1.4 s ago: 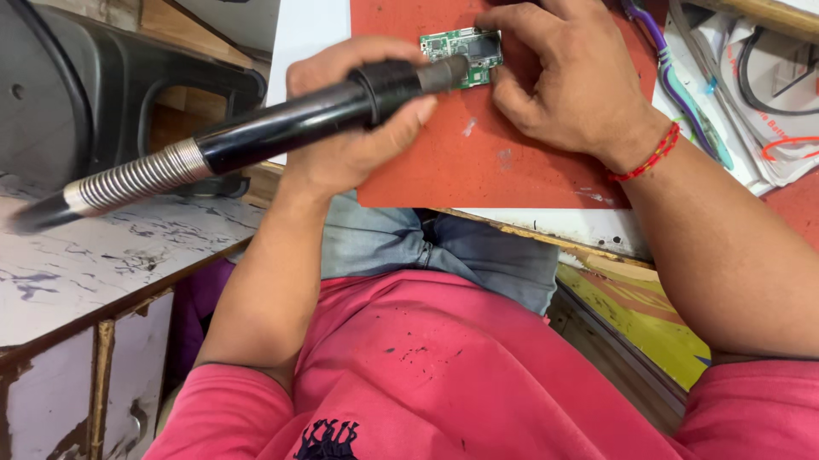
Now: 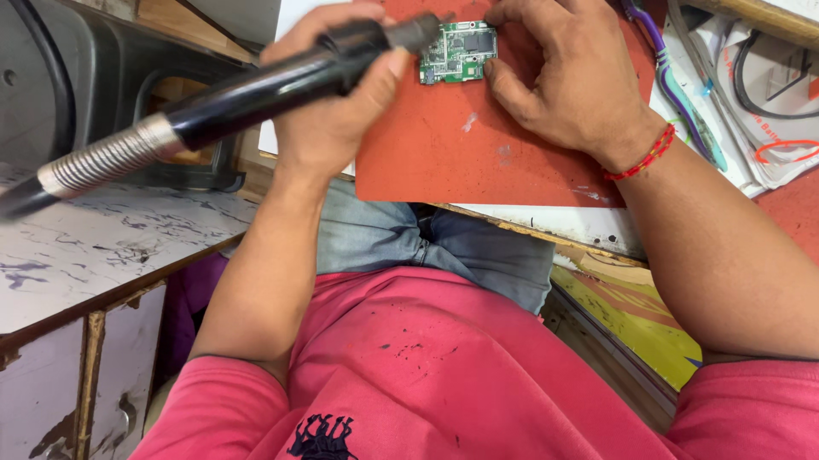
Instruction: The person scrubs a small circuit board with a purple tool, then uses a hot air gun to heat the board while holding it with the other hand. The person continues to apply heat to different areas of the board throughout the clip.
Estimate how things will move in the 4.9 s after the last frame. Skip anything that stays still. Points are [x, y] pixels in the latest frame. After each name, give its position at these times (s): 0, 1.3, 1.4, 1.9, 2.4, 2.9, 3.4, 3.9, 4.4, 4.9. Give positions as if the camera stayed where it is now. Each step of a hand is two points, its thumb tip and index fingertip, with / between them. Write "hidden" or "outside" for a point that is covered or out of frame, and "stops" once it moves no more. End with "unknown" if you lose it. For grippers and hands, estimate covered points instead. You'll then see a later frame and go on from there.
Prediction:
black hot air gun: [246, 98] [269, 121] [262, 116] [265, 131] [279, 140] [251, 124] [241, 127] [244, 128] [275, 138] [258, 148]
small green circuit board: [458, 52] [452, 58] [450, 67] [445, 72] [444, 74] [441, 71] [448, 67] [447, 67] [447, 64] [449, 57]
left hand: [405, 51]/[378, 12] [416, 93]/[401, 48] [415, 80]/[399, 36] [416, 109]/[404, 68] [423, 119]/[407, 73] [401, 85]/[383, 45] [391, 75]/[370, 36] [398, 83]/[376, 41] [422, 111]/[404, 68] [408, 92]/[382, 47]
right hand: [502, 70]/[503, 32] [495, 67]/[494, 18] [494, 78]/[489, 27] [489, 82]/[485, 29] [489, 80]/[483, 31] [489, 85]/[475, 36] [495, 81]/[480, 33] [492, 77]/[475, 26] [494, 75]/[475, 24] [497, 66]/[478, 18]

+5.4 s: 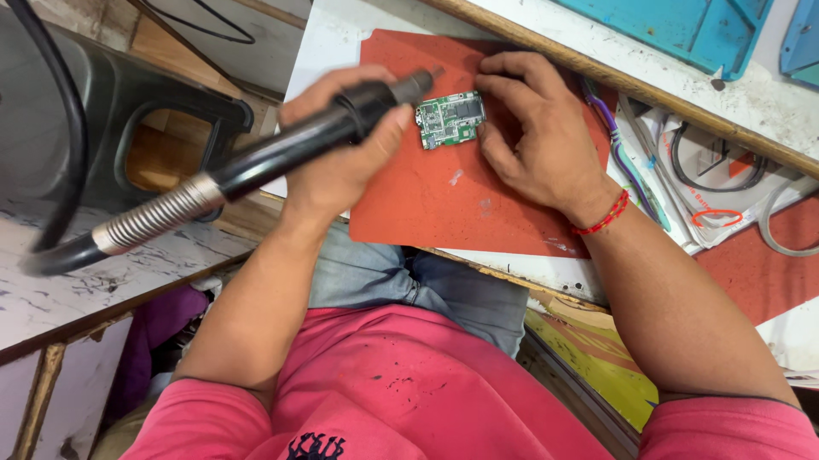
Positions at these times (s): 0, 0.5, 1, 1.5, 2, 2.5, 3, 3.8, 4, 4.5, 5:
black hot air gun: [269, 158] [269, 147] [269, 155] [275, 149] [273, 152] [274, 150] [295, 160] [273, 151] [291, 154] [275, 147] [289, 156]
left hand: [407, 112]/[388, 80] [410, 105]/[390, 75] [406, 115]/[388, 81] [410, 111]/[392, 75] [405, 113]/[388, 81] [412, 127]/[400, 93] [427, 157]/[416, 117] [413, 126]/[397, 89] [419, 129]/[402, 97] [415, 123]/[401, 86] [423, 136]/[406, 100]

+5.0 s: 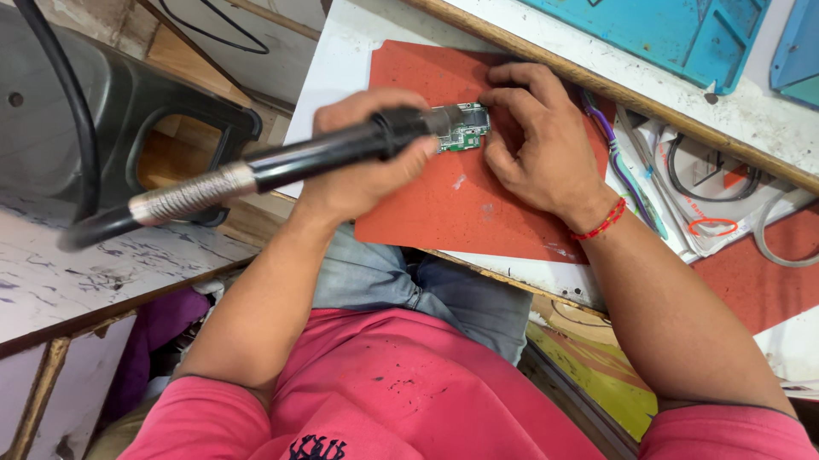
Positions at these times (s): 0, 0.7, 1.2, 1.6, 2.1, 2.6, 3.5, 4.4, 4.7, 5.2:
black hot air gun: [305, 158] [277, 143] [304, 166] [315, 163] [316, 162] [311, 157] [315, 160] [311, 164] [290, 147] [288, 152]
small green circuit board: [457, 128] [460, 110] [458, 118] [477, 132] [477, 131] [476, 133] [474, 130] [472, 129] [467, 137] [463, 140]
left hand: [433, 143]/[418, 108] [419, 144]/[409, 112] [432, 162]/[421, 122] [444, 154]/[434, 118] [450, 163]/[441, 125] [445, 154]/[434, 119] [447, 172]/[440, 134] [445, 165]/[433, 123] [431, 130]/[414, 93] [431, 134]/[414, 98]
right hand: [496, 135]/[486, 99] [494, 129]/[488, 85] [496, 128]/[487, 91] [511, 141]/[508, 102] [510, 144]/[508, 105] [510, 143]/[509, 105] [507, 140]/[510, 103] [505, 141]/[504, 100] [502, 145]/[497, 105] [500, 146]/[493, 107]

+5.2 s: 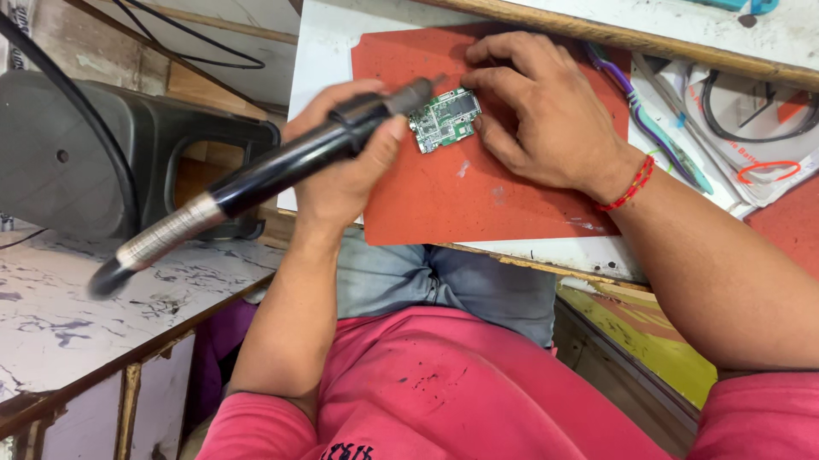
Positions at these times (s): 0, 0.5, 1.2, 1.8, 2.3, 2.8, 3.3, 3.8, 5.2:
black hot air gun: [266, 176] [277, 178] [286, 175] [257, 168] [257, 172] [265, 173] [284, 184] [277, 183] [286, 184]
small green circuit board: [444, 120] [444, 113] [445, 117] [444, 117] [445, 110] [443, 106] [442, 105] [446, 102] [438, 114]
left hand: [404, 125]/[381, 90] [416, 138]/[396, 101] [422, 147]/[403, 103] [396, 115]/[372, 86] [392, 117]/[370, 87] [407, 132]/[388, 96] [423, 152]/[399, 110] stops

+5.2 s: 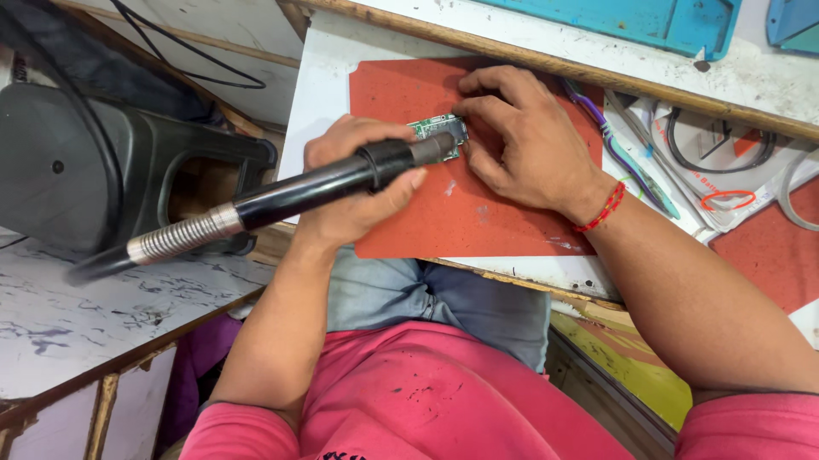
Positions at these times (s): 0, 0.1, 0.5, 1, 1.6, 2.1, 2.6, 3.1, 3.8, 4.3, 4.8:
black hot air gun: [292, 195] [262, 187] [283, 194] [281, 197] [280, 195] [289, 202] [270, 197] [271, 192] [260, 201] [288, 197] [295, 203]
left hand: [419, 176]/[404, 137] [390, 137]/[371, 109] [409, 169]/[393, 136] [405, 167]/[386, 132] [410, 172]/[394, 138] [417, 181]/[399, 141] [393, 153]/[374, 124] [394, 156]/[376, 125] [390, 152]/[373, 122] [412, 177]/[395, 141] [418, 181]/[400, 141]

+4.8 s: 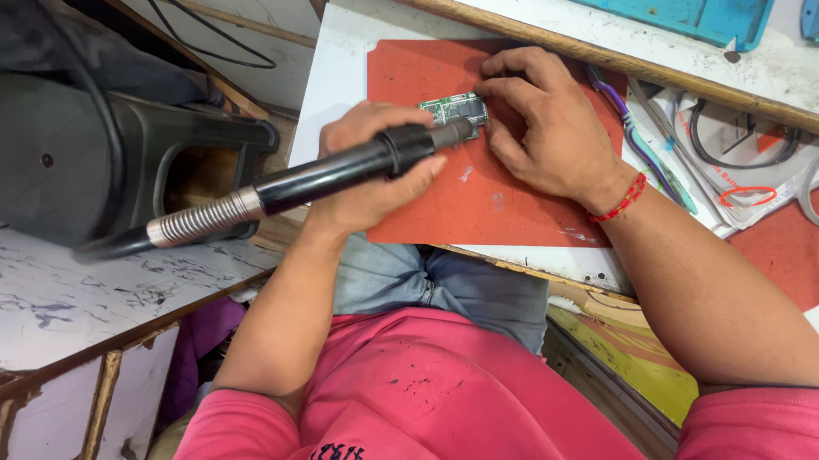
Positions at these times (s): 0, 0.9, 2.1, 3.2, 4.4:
black hot air gun: [312, 180] [302, 172] [285, 169] [259, 147] [280, 165]
left hand: [439, 163]/[423, 120] [428, 160]/[412, 126] [417, 160]/[409, 126] [398, 117]/[380, 91] [409, 135]/[390, 105]
right hand: [493, 123]/[485, 88] [489, 142]/[472, 87] [491, 133]/[478, 83] [492, 152]/[473, 101] [487, 144]/[468, 99]

